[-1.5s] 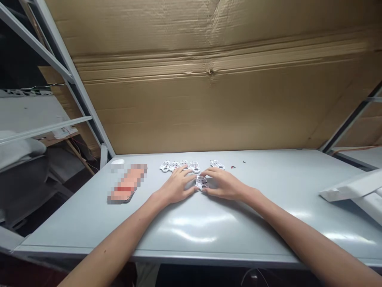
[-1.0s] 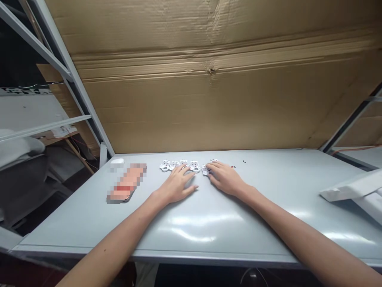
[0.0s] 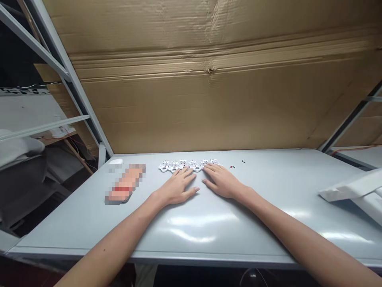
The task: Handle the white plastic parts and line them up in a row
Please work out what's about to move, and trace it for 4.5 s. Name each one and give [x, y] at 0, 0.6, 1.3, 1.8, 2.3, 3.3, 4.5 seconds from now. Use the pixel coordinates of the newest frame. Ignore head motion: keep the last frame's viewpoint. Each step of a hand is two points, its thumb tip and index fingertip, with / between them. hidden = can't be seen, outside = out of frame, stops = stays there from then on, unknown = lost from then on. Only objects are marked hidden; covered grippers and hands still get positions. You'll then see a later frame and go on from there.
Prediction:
white plastic ring part: [214, 163] [214, 163] [220, 166] [199, 182] stops
small red wire piece: [232, 167] [232, 167] [232, 167] [232, 167] [232, 166] [206, 163] [201, 176]
left hand: [199, 190]/[198, 176] [199, 191]/[197, 176] [198, 191]/[200, 186] [193, 182]/[195, 174] [198, 190]/[202, 181] [198, 189]/[200, 178] [196, 188]/[198, 177]
right hand: [204, 180]/[201, 172] [203, 180]/[197, 172] [218, 169]/[215, 161] [199, 187]/[191, 177] [235, 165]/[235, 166] [206, 165]/[203, 167] [204, 178]/[201, 180]

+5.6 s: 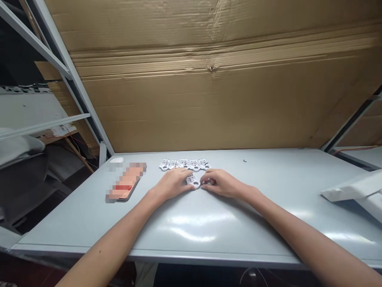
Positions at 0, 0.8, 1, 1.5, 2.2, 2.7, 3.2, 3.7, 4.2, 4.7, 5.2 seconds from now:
white plastic ring part: [193, 181] [198, 181] [196, 181] [202, 181] [202, 182] [204, 181] [203, 181] [204, 180] [217, 177] [215, 163] [215, 162]
small red wire piece: [202, 183] [203, 169] [206, 165] [206, 170] [206, 166] [206, 170] [204, 176] hidden hidden hidden hidden
left hand: [194, 187]/[195, 177] [200, 187]/[200, 179] [196, 186]/[198, 175] [195, 189]/[199, 180] [197, 189]/[202, 177] [197, 189]/[202, 186] [197, 189]/[202, 184] [198, 189]/[203, 181] [189, 175]/[189, 166] [178, 172]/[167, 166] [181, 174]/[168, 168]
right hand: [205, 186]/[201, 189] [204, 173]/[201, 170] [206, 167]/[202, 167] [204, 168]/[204, 174] [206, 165]/[203, 166] [205, 170]/[204, 173] [207, 179]/[204, 183] [207, 179]/[200, 173] [218, 183]/[211, 176] [216, 166]/[210, 159] [213, 169]/[209, 160]

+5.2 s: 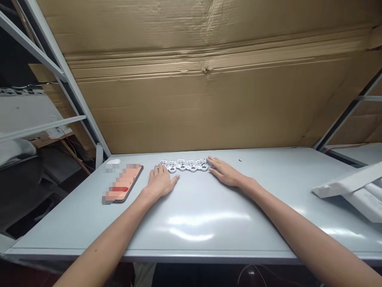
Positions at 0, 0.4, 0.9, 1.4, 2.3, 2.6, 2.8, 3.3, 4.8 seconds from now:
left hand: [177, 175]/[165, 169] [180, 180]/[169, 167] [180, 180]/[171, 166] [182, 176]/[174, 165] [186, 182]/[179, 172] [188, 184]/[184, 177] [189, 185]/[183, 174] [184, 179]/[175, 167] [195, 189]/[192, 182]
right hand: [209, 169]/[205, 160] [203, 177]/[201, 168] [199, 181]/[199, 168] [202, 180]/[200, 168] [199, 187]/[200, 178] [198, 188]/[198, 181] [198, 188]/[199, 182] [199, 188]/[199, 182] [198, 189]/[198, 179]

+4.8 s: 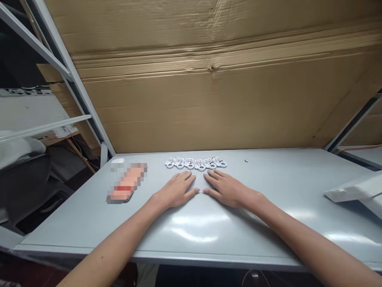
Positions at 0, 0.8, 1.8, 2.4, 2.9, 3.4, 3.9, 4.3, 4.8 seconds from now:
white plastic ring part: [170, 163] [170, 163] [170, 164] [170, 169] [194, 180] stops
left hand: [199, 190]/[197, 182] [191, 179]/[190, 181] [170, 168]/[170, 161] [175, 174]/[172, 172] [199, 189]/[195, 174] [205, 193]/[202, 178] [203, 190]/[198, 179] stops
right hand: [203, 190]/[203, 179] [203, 190]/[203, 180] [203, 191]/[203, 181] [203, 191]/[204, 181] [205, 180]/[201, 178] [204, 182]/[200, 185] [208, 168]/[205, 170] [212, 166]/[211, 161] [210, 164]/[209, 162]

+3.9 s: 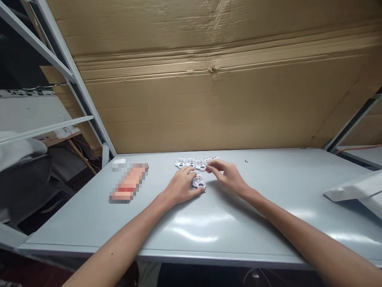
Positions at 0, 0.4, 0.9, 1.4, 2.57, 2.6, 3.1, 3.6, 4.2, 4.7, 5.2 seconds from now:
white plastic ring part: [199, 182] [198, 181] [198, 182] [198, 181] [197, 181] [197, 181] [188, 175] [171, 165] stops
white plastic ring part: [180, 163] [180, 163] [180, 163] [180, 163] [180, 163] [180, 163] [180, 163] [180, 163] [182, 163] [184, 174] [186, 174]
small red insert: [207, 169] [212, 167] [209, 165] [209, 165] [230, 159] [228, 160] [235, 166] stops
left hand: [204, 190]/[200, 179] [203, 189]/[199, 179] [203, 189]/[199, 179] [203, 189]/[199, 179] [201, 192]/[198, 176] [201, 192]/[198, 176] [191, 181]/[189, 169] [172, 170]/[171, 162] [183, 172]/[183, 164] [191, 177]/[191, 176] [190, 181]/[187, 175]
right hand: [209, 168]/[206, 170] [213, 166]/[212, 161] [212, 164]/[210, 162] [212, 163]/[209, 163] [233, 164]/[230, 169] [230, 165]/[226, 169] [209, 184]/[205, 184] [209, 185]/[206, 186] [208, 185]/[205, 185] stops

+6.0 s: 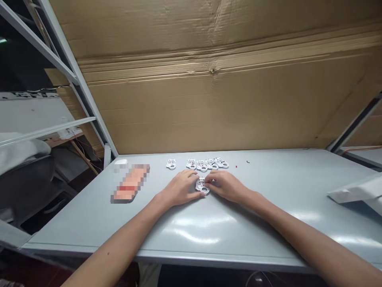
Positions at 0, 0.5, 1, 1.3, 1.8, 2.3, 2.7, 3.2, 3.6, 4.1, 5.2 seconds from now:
white plastic ring part: [202, 186] [204, 184] [204, 185] [204, 185] [205, 185] [205, 185] [204, 184] [204, 184] [204, 185] [194, 180] [181, 166]
small red insert: hidden hidden hidden [206, 174] [214, 162] [209, 167] [208, 165] [236, 160] [238, 161] [242, 168] [242, 168]
left hand: [205, 195]/[203, 184] [204, 190]/[203, 181] [205, 192]/[205, 182] [204, 190]/[205, 181] [203, 190]/[204, 180] [203, 190]/[204, 180] [202, 189]/[203, 178] [201, 187]/[205, 180] [206, 194]/[212, 192] [195, 185]/[194, 188] [179, 170]/[177, 164]
right hand: [206, 184]/[204, 187] [209, 180]/[207, 188] [209, 181]/[209, 188] [209, 175]/[206, 180] [214, 161]/[213, 163] [214, 166]/[211, 165] [214, 166]/[210, 161] [238, 162]/[236, 159] [239, 164]/[237, 165] [210, 182]/[205, 183] [210, 185]/[207, 186]

